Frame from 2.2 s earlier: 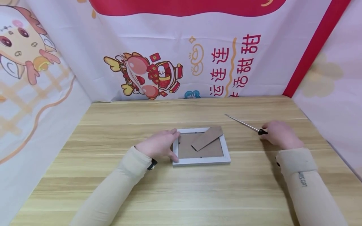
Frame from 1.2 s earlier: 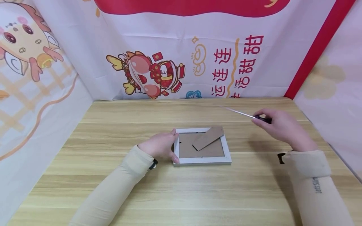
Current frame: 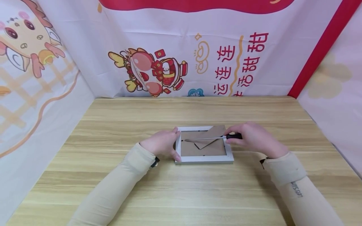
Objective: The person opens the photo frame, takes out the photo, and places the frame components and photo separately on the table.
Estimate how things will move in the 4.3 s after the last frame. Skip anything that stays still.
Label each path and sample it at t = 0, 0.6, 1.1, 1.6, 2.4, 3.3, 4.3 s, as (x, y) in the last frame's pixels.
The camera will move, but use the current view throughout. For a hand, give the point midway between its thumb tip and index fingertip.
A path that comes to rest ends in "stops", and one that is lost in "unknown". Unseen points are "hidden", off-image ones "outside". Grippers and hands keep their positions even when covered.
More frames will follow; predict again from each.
black and yellow screwdriver: (222, 137) (219, 139) (219, 138) (217, 134) (199, 125) (215, 136) (192, 121)
right hand: (222, 139) (219, 141) (218, 140) (215, 135) (202, 129) (215, 139) (195, 122)

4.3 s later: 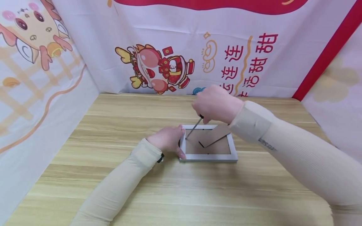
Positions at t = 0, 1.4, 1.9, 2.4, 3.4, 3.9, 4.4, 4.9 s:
black and yellow screwdriver: (200, 119) (185, 117) (184, 112) (187, 109) (238, 95) (272, 123) (274, 137) (273, 136)
right hand: (203, 121) (187, 116) (174, 107) (178, 105) (235, 99) (270, 130) (274, 145) (271, 143)

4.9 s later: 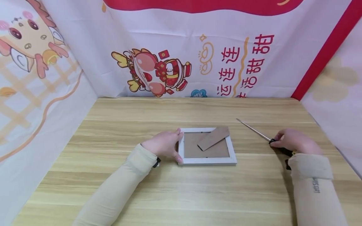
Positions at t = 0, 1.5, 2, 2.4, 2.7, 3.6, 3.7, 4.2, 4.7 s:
black and yellow screwdriver: (269, 140) (296, 154) stops
light gray photo frame: (206, 146) (207, 143) (209, 127) (211, 120) (213, 117) (205, 123) stops
brown backing board with stand: (206, 145) (207, 143) (208, 127) (211, 123) (213, 124) hidden hidden hidden hidden
left hand: (181, 147) (186, 141) (183, 116) (183, 117) (182, 117) (168, 100) (171, 102) (180, 113) (181, 113)
right hand: (270, 144) (224, 140) (226, 119) (226, 116) (229, 122) (224, 138) (223, 136) (223, 124) (236, 105)

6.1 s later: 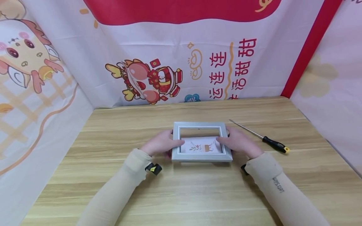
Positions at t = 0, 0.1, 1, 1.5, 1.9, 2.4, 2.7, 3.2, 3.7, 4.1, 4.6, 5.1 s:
light gray photo frame: (201, 141) (201, 139) (192, 148) (190, 150) (194, 134) (201, 114) (201, 115) (197, 118) stops
left hand: (180, 139) (179, 136) (175, 128) (175, 129) (167, 117) (170, 127) (177, 136) (182, 144) (184, 147) (187, 152) (193, 159) (188, 153)
right hand: (215, 133) (216, 129) (202, 140) (200, 139) (208, 129) (212, 119) (209, 121) (207, 125) (215, 128) (221, 134) (225, 131) (226, 130)

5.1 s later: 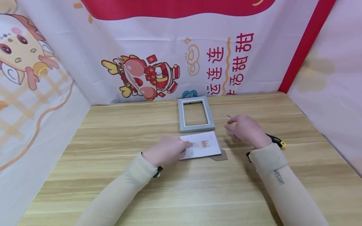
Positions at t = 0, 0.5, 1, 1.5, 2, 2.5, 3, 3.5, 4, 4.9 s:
brown backing board with stand: (215, 157) (215, 157) (215, 157) (215, 157) (215, 157) (215, 157) (198, 158) (195, 150) stops
white photo with deer illustration: (200, 144) (200, 144) (200, 144) (200, 144) (200, 144) (200, 144) (197, 145) (195, 143) (208, 122) (248, 109)
clear cover sheet: (198, 143) (166, 110) (157, 112) (158, 113) (158, 113) hidden hidden hidden hidden hidden
left hand: (186, 149) (160, 113) (145, 116) (160, 124) (162, 134) (162, 132) (162, 132) (163, 133) (167, 134) (177, 143)
right hand: (224, 126) (224, 123) (222, 124) (215, 128) (210, 134) (203, 144) (203, 150) (207, 147) (219, 120) (250, 110)

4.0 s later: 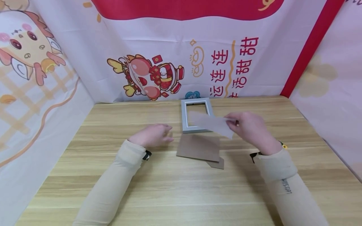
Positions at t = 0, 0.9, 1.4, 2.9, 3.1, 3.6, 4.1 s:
brown backing board with stand: (199, 148) (199, 148) (198, 148) (201, 145) (196, 143) (196, 156) (198, 158)
white photo with deer illustration: (212, 123) (251, 111) stops
left hand: (170, 133) (180, 142) (184, 152) (185, 142) (183, 137) (184, 143) (187, 149)
right hand: (223, 122) (253, 112) (248, 123) (247, 118) (247, 116) (246, 116) (244, 118)

